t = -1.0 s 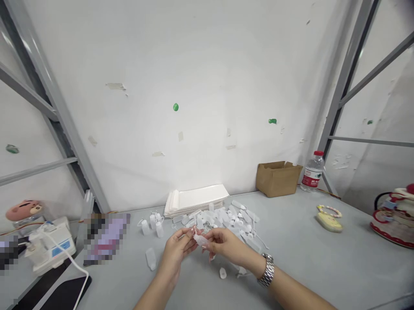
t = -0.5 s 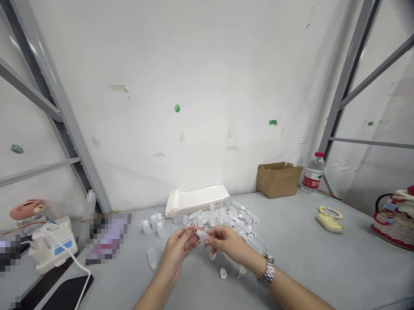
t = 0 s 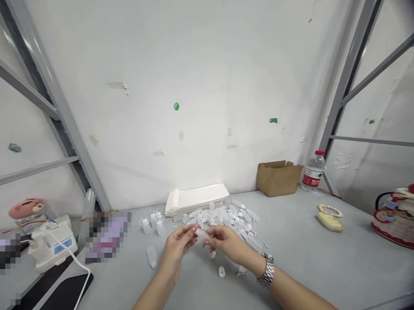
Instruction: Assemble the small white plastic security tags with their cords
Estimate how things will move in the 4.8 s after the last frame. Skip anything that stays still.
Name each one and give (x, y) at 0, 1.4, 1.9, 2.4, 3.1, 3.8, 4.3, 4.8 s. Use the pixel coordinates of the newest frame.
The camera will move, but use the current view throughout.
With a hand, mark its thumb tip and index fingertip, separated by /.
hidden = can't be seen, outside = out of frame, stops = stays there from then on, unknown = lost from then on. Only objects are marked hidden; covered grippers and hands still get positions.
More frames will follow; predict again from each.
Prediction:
thin white plastic tether cord: (195, 227) (190, 221) (191, 221) (190, 222) (190, 218) (190, 218) (196, 222) (196, 222)
left hand: (196, 226)/(197, 225) (195, 224)/(191, 218) (200, 227)/(195, 214) (197, 225)/(196, 220) (195, 222)/(193, 215) (191, 221)/(191, 212) (192, 224)/(194, 217) (197, 223)/(204, 222)
right hand: (203, 240)/(202, 240) (202, 238)/(204, 232) (210, 231)/(207, 242) (208, 231)/(207, 245) (205, 234)/(208, 233) (199, 245)/(202, 246) (206, 231)/(204, 242) (205, 233)/(204, 243)

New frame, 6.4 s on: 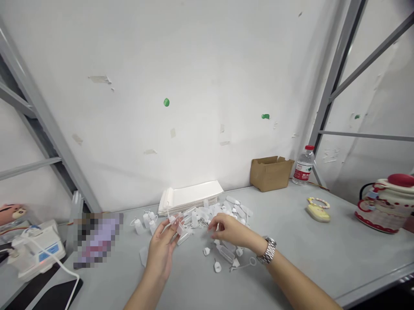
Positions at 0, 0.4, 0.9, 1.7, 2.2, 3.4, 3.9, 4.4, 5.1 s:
small translucent plastic bottle: (180, 230) (179, 228) (180, 229) (192, 241) (192, 242) (194, 242) (197, 249) (195, 239) (194, 239)
thin white plastic tether cord: (169, 216) (172, 214) (176, 214) (208, 224) (208, 225) (209, 232) (212, 245) hidden hidden
white needle-tip cap: (206, 251) (206, 251) (204, 247) (203, 233) (202, 235) (202, 237) (203, 244) (202, 233) (202, 231)
left hand: (178, 219)/(174, 218) (179, 221)/(176, 218) (183, 221)/(179, 219) (202, 239)/(204, 229) (202, 241)/(204, 228) (199, 244)/(200, 222) (201, 249)/(204, 224) (197, 242)/(199, 224) (197, 240)/(201, 228)
right hand: (212, 237)/(209, 233) (207, 255)/(203, 248) (207, 250)/(205, 246) (206, 235)/(208, 234) (204, 237)/(204, 235) (206, 236)/(202, 238) (206, 241)/(202, 245) (202, 230)/(206, 236) (201, 230)/(202, 231)

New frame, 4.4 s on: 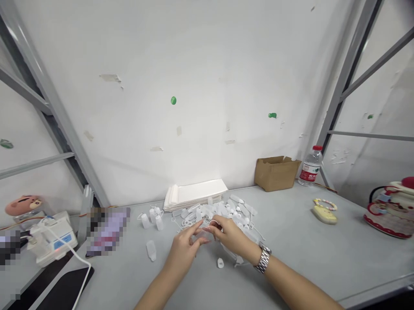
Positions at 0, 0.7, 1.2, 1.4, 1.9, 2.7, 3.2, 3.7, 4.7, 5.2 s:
small translucent plastic bottle: (200, 234) (200, 235) (199, 236) (199, 234) (203, 234) (202, 229) (202, 228) (196, 227) (199, 228) (196, 226)
thin white plastic tether cord: hidden hidden hidden hidden (210, 221) (212, 213) (212, 216) (208, 219) (209, 219) (206, 218)
white needle-tip cap: (208, 229) (207, 227) (207, 229) (208, 228) (209, 227) (205, 223) (205, 222) (201, 221) stops
left hand: (202, 238)/(204, 220) (202, 236)/(205, 224) (200, 236)/(202, 217) (202, 234)/(201, 214) (210, 235)/(204, 216) (205, 229)/(205, 219) (205, 230)/(204, 219) (192, 230)/(202, 217) stops
right hand: (207, 226)/(211, 233) (207, 226)/(207, 227) (206, 229)/(208, 231) (208, 224)/(209, 228) (208, 229)/(210, 227) (218, 210)/(214, 211) (217, 211)/(217, 216) (215, 218)/(213, 219) (215, 216)/(214, 220) (213, 223)/(209, 216)

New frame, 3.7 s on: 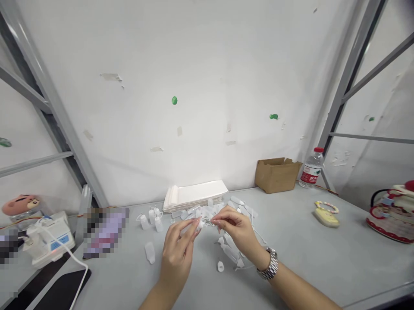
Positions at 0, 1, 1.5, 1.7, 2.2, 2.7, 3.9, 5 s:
left hand: (191, 233)/(202, 219) (194, 234)/(204, 221) (195, 233)/(200, 219) (195, 233)/(200, 219) (199, 236)/(205, 223) (198, 235)/(204, 220) (194, 235)/(206, 221) (193, 235)/(205, 222)
right hand: (215, 220)/(213, 221) (215, 218)/(214, 222) (213, 226)/(209, 218) (213, 228)/(208, 219) (215, 220)/(213, 220) (215, 217)/(214, 221) (211, 224)/(212, 232) (210, 224)/(212, 231)

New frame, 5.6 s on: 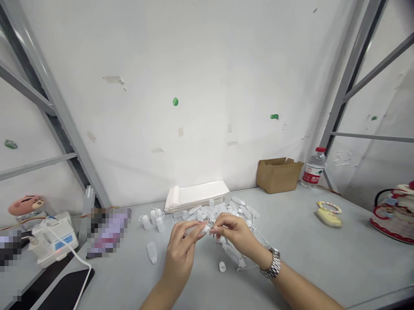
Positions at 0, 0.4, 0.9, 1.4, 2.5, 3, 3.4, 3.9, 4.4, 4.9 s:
small translucent plastic bottle: (199, 232) (202, 231) (201, 230) (202, 229) (205, 233) (155, 219) (137, 226) (149, 228) stops
white needle-tip cap: (206, 229) (207, 227) (206, 224) (206, 225) (209, 228) (158, 208) (140, 221) (150, 224) stops
left hand: (193, 236)/(208, 225) (199, 236)/(209, 222) (201, 235)/(206, 220) (201, 236)/(206, 221) (203, 237)/(209, 223) (159, 213)/(157, 204) (142, 223)/(138, 222) (153, 226)/(151, 223) (152, 224)/(151, 223) (153, 227)/(146, 229)
right hand: (211, 229)/(214, 235) (213, 224)/(214, 230) (218, 223)/(209, 217) (215, 223)/(209, 220) (215, 220)/(215, 226) (219, 211)/(214, 211) (218, 212)/(213, 222) (215, 215)/(211, 227) (214, 217)/(210, 231) (215, 215)/(212, 230)

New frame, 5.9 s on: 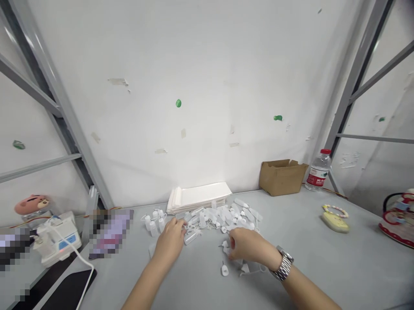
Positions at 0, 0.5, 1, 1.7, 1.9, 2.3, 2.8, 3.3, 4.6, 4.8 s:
small translucent plastic bottle: hidden (227, 235) (218, 231) (209, 224) (210, 224) (211, 228) (211, 231) (209, 230) (214, 230) (213, 230)
thin white plastic tether cord: hidden hidden (188, 225) (196, 217) (198, 221) (202, 226) (202, 224) (200, 223) (206, 223) (205, 223)
left hand: (182, 229)/(187, 226) (182, 229)/(191, 227) (184, 227)/(189, 227) (186, 225)/(196, 220) (191, 225)/(198, 221) (195, 229)/(202, 227) (198, 226)/(203, 225) (201, 222)/(203, 220) (206, 223)/(210, 219) (206, 224)/(210, 221)
right hand: (235, 256)/(235, 253) (224, 236)/(226, 235) (218, 233)/(221, 234) (213, 229)/(211, 224) (213, 227)/(211, 224) (215, 230)/(211, 227) (214, 232)/(209, 229) (211, 227)/(209, 227) (216, 221)/(215, 217) (215, 221)/(215, 215)

